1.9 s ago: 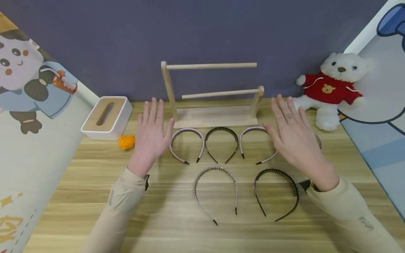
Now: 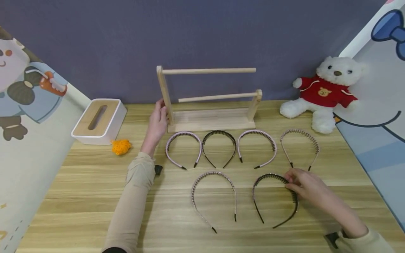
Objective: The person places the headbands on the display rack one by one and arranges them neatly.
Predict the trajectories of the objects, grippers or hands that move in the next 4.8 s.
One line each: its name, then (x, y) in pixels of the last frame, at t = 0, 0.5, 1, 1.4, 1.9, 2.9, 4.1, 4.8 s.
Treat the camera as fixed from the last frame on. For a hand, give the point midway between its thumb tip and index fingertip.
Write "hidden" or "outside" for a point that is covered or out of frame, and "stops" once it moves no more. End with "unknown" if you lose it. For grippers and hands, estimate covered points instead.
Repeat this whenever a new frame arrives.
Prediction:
black headband with pink rhinestones: (275, 198) (275, 196) (273, 190) (271, 170) (269, 144) (268, 93) (243, 72) (217, 73)
right hand: (289, 185) (290, 184) (291, 178) (290, 164) (283, 136) (278, 85) (247, 63) (219, 64)

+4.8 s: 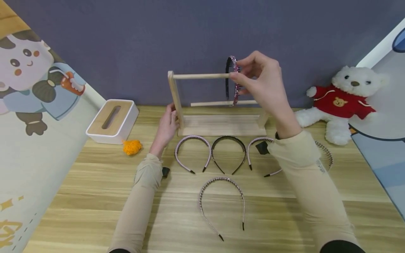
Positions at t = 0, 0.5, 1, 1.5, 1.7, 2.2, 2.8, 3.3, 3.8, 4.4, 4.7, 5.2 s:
black headband with pink rhinestones: (232, 79) (214, 80) (200, 81) (186, 85) (186, 86) (184, 90) stops
right hand: (235, 70) (214, 72) (200, 73) (184, 77) (181, 78) (178, 80) (179, 76) (192, 83) (204, 115) (216, 158) (223, 169) (229, 179)

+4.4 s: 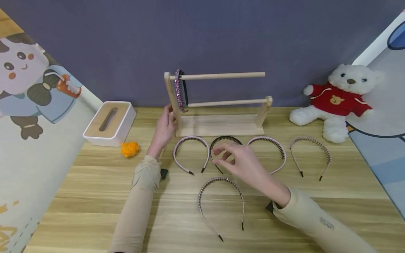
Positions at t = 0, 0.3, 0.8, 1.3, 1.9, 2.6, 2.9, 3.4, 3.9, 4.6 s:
thin pink beaded headband: (221, 205) (221, 205) (221, 205) (221, 206) (218, 204) (218, 201) (218, 194) (224, 182) (231, 172) (242, 147)
right hand: (215, 159) (222, 170) (228, 179) (228, 182) (229, 182) (230, 178) (232, 174) (241, 164) (248, 155) (263, 134)

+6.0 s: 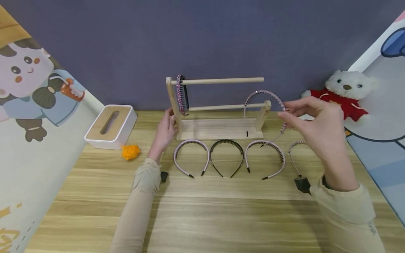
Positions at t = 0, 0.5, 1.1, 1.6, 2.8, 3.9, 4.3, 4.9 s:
thin pink beaded headband: (265, 117) (273, 109) (278, 98) (267, 90) (216, 87) (199, 94) stops
right hand: (286, 110) (292, 105) (293, 94) (281, 88) (224, 83) (201, 94) stops

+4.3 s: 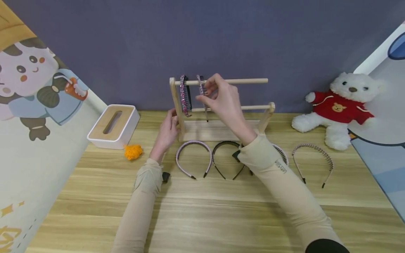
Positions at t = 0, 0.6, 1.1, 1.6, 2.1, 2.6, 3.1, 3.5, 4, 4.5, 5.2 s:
right hand: (202, 92) (204, 91) (215, 94) (236, 101) (268, 107) (288, 115) (311, 131) (325, 143) (329, 152) (330, 154) (332, 151)

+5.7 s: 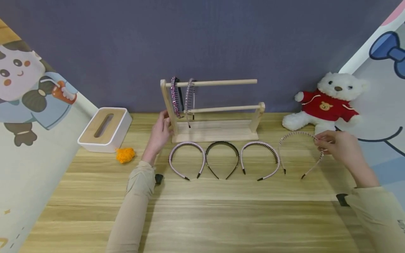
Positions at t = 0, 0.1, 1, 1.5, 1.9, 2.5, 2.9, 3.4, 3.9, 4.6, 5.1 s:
thin pink beaded headband: (301, 153) (301, 152) (293, 128) (288, 115) (284, 107) (276, 100) (270, 94) (259, 87) (244, 86) (218, 88) (207, 93)
right hand: (319, 142) (319, 141) (318, 117) (312, 106) (305, 98) (294, 92) (287, 85) (274, 80) (255, 80) (225, 83) (211, 90)

